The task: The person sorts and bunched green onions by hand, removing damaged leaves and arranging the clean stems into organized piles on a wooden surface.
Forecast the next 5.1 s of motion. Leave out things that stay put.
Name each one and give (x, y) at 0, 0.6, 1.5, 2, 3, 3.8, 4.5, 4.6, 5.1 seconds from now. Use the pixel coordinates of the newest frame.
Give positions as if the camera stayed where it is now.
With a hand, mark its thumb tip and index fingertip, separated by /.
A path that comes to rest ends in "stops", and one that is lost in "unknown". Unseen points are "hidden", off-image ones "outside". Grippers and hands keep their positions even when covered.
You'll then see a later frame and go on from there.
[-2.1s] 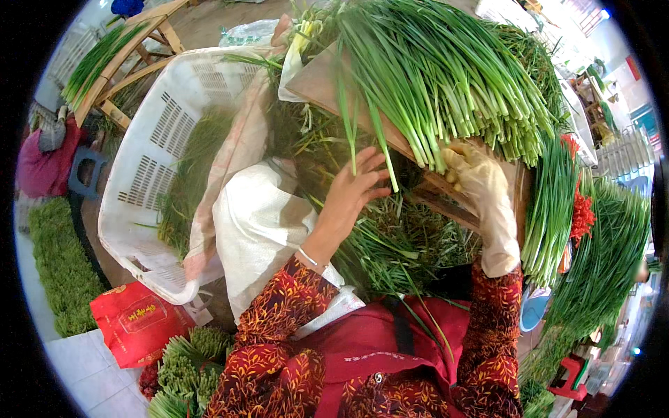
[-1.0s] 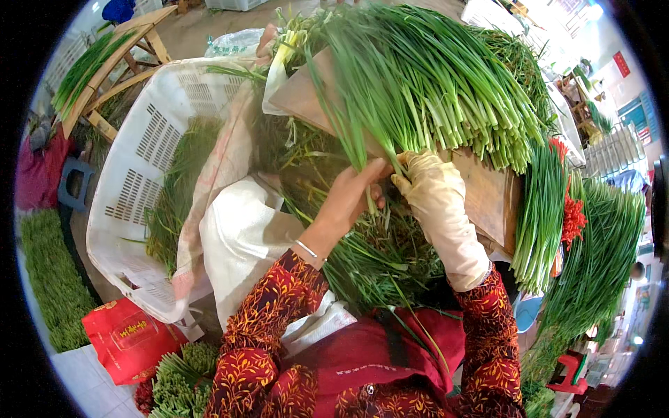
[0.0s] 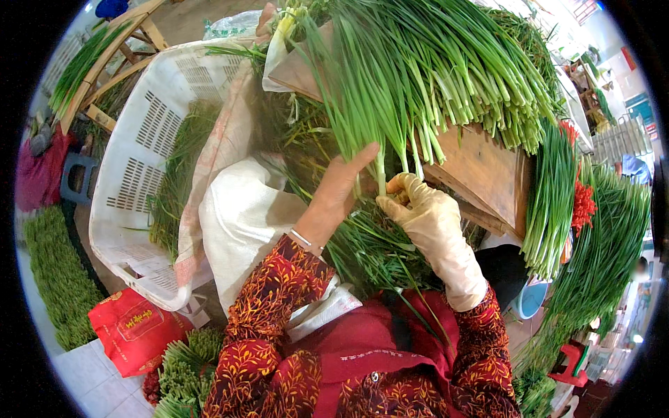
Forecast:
bunch of green onions: (353, 120) (359, 119) (337, 113) (340, 114) (355, 117) (314, 107) (326, 110) (326, 109) (342, 125)
left hand: (375, 142)/(377, 143) (381, 152)/(385, 150) (366, 140)/(368, 141) (372, 145)/(368, 143) (383, 157)/(386, 155) (340, 132)/(346, 137) (367, 149)/(363, 148) (368, 149)/(363, 150) (370, 162)/(372, 168)
right hand: (385, 196)/(395, 188) (396, 148)/(398, 152) (405, 169)/(407, 168) (425, 236)/(432, 226) (396, 176)/(403, 165) (407, 210)/(412, 199) (380, 187)/(385, 179) (376, 192)/(382, 181) (380, 157)/(387, 147)

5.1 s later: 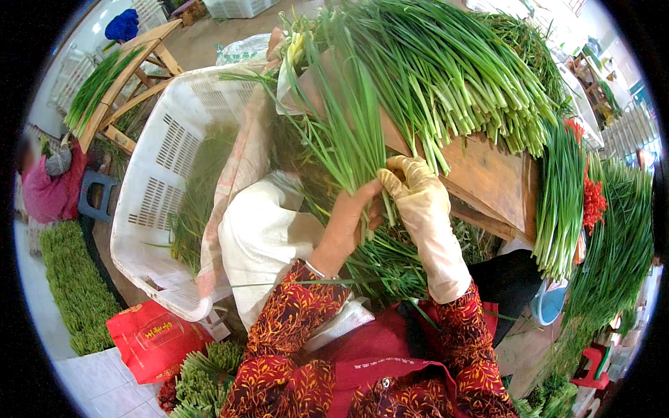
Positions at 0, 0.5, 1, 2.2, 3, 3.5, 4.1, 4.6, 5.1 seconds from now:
bunch of green onions: (350, 144) (350, 144) (325, 128) (351, 148) (319, 132) (336, 134) (340, 139) (340, 136) (350, 140)
left hand: (378, 178)/(381, 184) (380, 178)/(390, 186) (357, 162)/(362, 168) (389, 183)/(392, 188) (356, 163)/(365, 158) (375, 161)/(378, 165) (381, 168)/(381, 169) (381, 170)/(381, 169) (392, 176)/(393, 170)
right hand: (388, 172)/(394, 162) (399, 204)/(404, 192) (414, 233)/(422, 225) (410, 207)/(406, 212) (413, 242)/(415, 234) (434, 162)/(446, 161) (416, 198)/(426, 198) (451, 153)/(453, 154) (410, 181)/(410, 183)

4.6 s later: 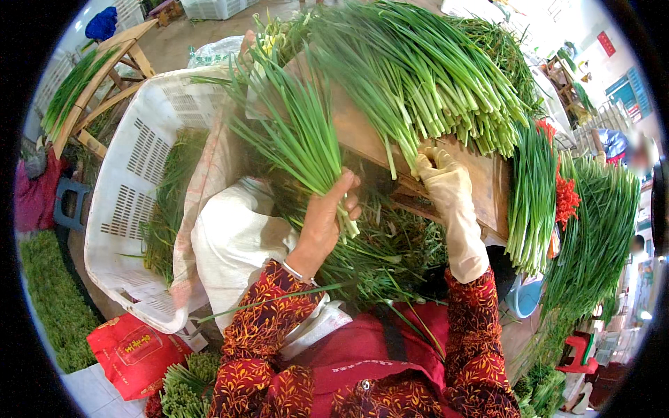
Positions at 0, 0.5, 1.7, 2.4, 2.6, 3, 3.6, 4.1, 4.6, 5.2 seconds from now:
bunch of green onions: (308, 141) (318, 145) (329, 152) (315, 150) (315, 154) (324, 156) (294, 151) (309, 155) (302, 153) (320, 158)
left hand: (349, 174)/(349, 173) (360, 180)/(361, 174) (364, 192)/(371, 187) (352, 185)/(359, 181) (357, 192)/(359, 187) (361, 199)/(367, 195) (343, 182)/(348, 175) (361, 194)/(364, 191) (351, 188)/(355, 186) (370, 206)/(372, 184)
right hand: (419, 156)/(421, 157) (379, 185)/(379, 187) (373, 182)/(379, 178) (445, 274)/(444, 271) (412, 247)/(413, 233) (367, 186)/(369, 187) (385, 175)/(401, 183) (369, 188)/(372, 188) (401, 201)/(397, 199) (381, 192)/(376, 174)

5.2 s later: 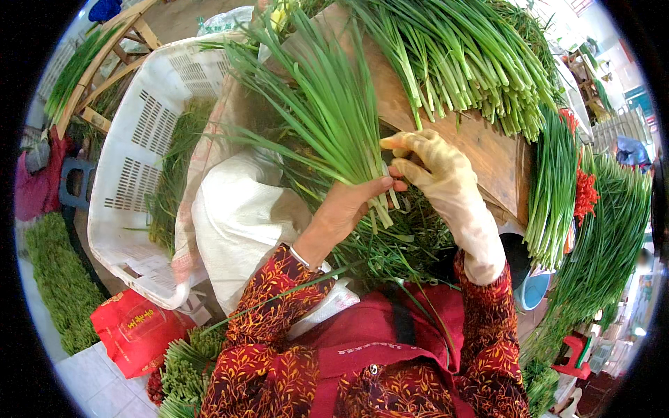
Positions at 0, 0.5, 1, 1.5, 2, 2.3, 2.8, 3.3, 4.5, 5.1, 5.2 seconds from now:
bunch of green onions: (337, 125) (339, 127) (350, 136) (357, 139) (357, 140) (353, 138) (352, 140) (350, 134) (352, 133) stops
left hand: (389, 179)/(391, 156) (388, 182)/(381, 140) (399, 193)/(392, 148) (400, 203)/(408, 185) (397, 200)/(395, 145) (390, 196)/(391, 143) (383, 198)/(395, 171) (386, 196)/(396, 148) (399, 178)/(409, 154) (398, 181)/(395, 150) (401, 182)/(399, 148)
right hand: (402, 165)/(397, 145) (470, 134)/(467, 137) (401, 174)/(403, 170) (394, 174)/(390, 155) (527, 140)/(501, 152) (438, 201)/(439, 188) (394, 180)/(395, 156) (463, 181)/(450, 197) (412, 184)/(401, 185) (431, 214)/(431, 206) (428, 216)/(430, 204)

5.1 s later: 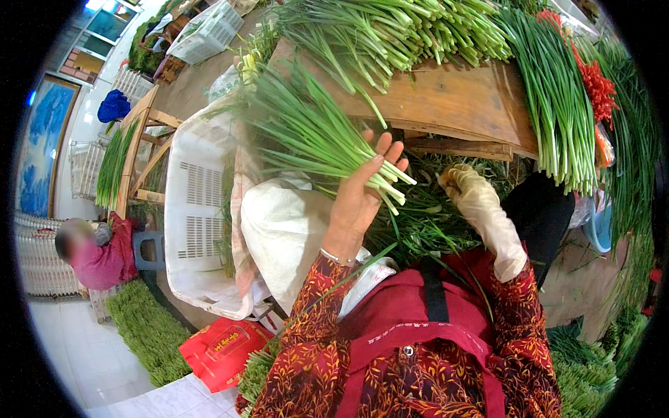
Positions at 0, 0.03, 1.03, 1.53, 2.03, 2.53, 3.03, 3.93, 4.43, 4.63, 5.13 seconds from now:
bunch of green onions: (319, 134) (319, 134) (350, 157) (341, 165) (322, 176) (342, 173) (524, 92) (540, 92) (543, 81) stops
left hand: (379, 159)/(371, 133) (380, 158)/(371, 130) (431, 193)/(436, 174) (413, 208)/(418, 184) (409, 215)/(413, 187) (466, 262)/(471, 218) (582, 183)/(589, 145) (549, 27)/(517, 8) (570, 116)/(571, 123) (574, 119)/(575, 121) (571, 129)/(579, 120)
right hand: (440, 177)/(441, 169) (440, 180)/(440, 168) (416, 163)/(402, 139) (405, 86)/(413, 77) (441, 219)/(442, 186) (441, 284)/(437, 269) (537, 249)/(514, 267) (558, 155)/(540, 165) (549, 196)/(527, 200) (558, 214)/(540, 215) (580, 174)/(565, 178)

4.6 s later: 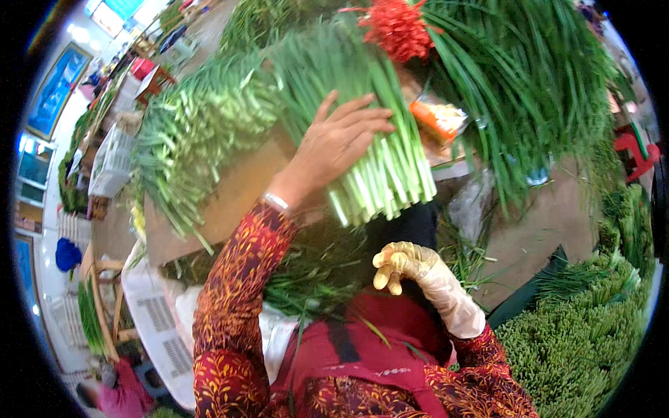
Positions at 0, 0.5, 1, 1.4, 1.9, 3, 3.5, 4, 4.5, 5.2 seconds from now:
orange and clear snack packet: (438, 119) (438, 119) (438, 119) (435, 123) (428, 118) (482, 85) (398, 155) (319, 271) hidden hidden
left hand: (373, 134)/(387, 127) (371, 151)/(385, 127) (386, 138)/(400, 120) (410, 136)/(424, 130) (412, 164)/(416, 156) (443, 135)/(434, 107) (393, 184)/(398, 142) (334, 288)/(339, 218) outside outside
right hand: (393, 254)/(379, 260) (389, 207)/(377, 218) (458, 140)/(465, 108) (437, 143)/(440, 103) (435, 140)/(439, 104) (473, 108)/(494, 64) (483, 154)/(470, 123) (424, 249)/(420, 235) (394, 358)/(402, 348) (425, 330)/(425, 326)

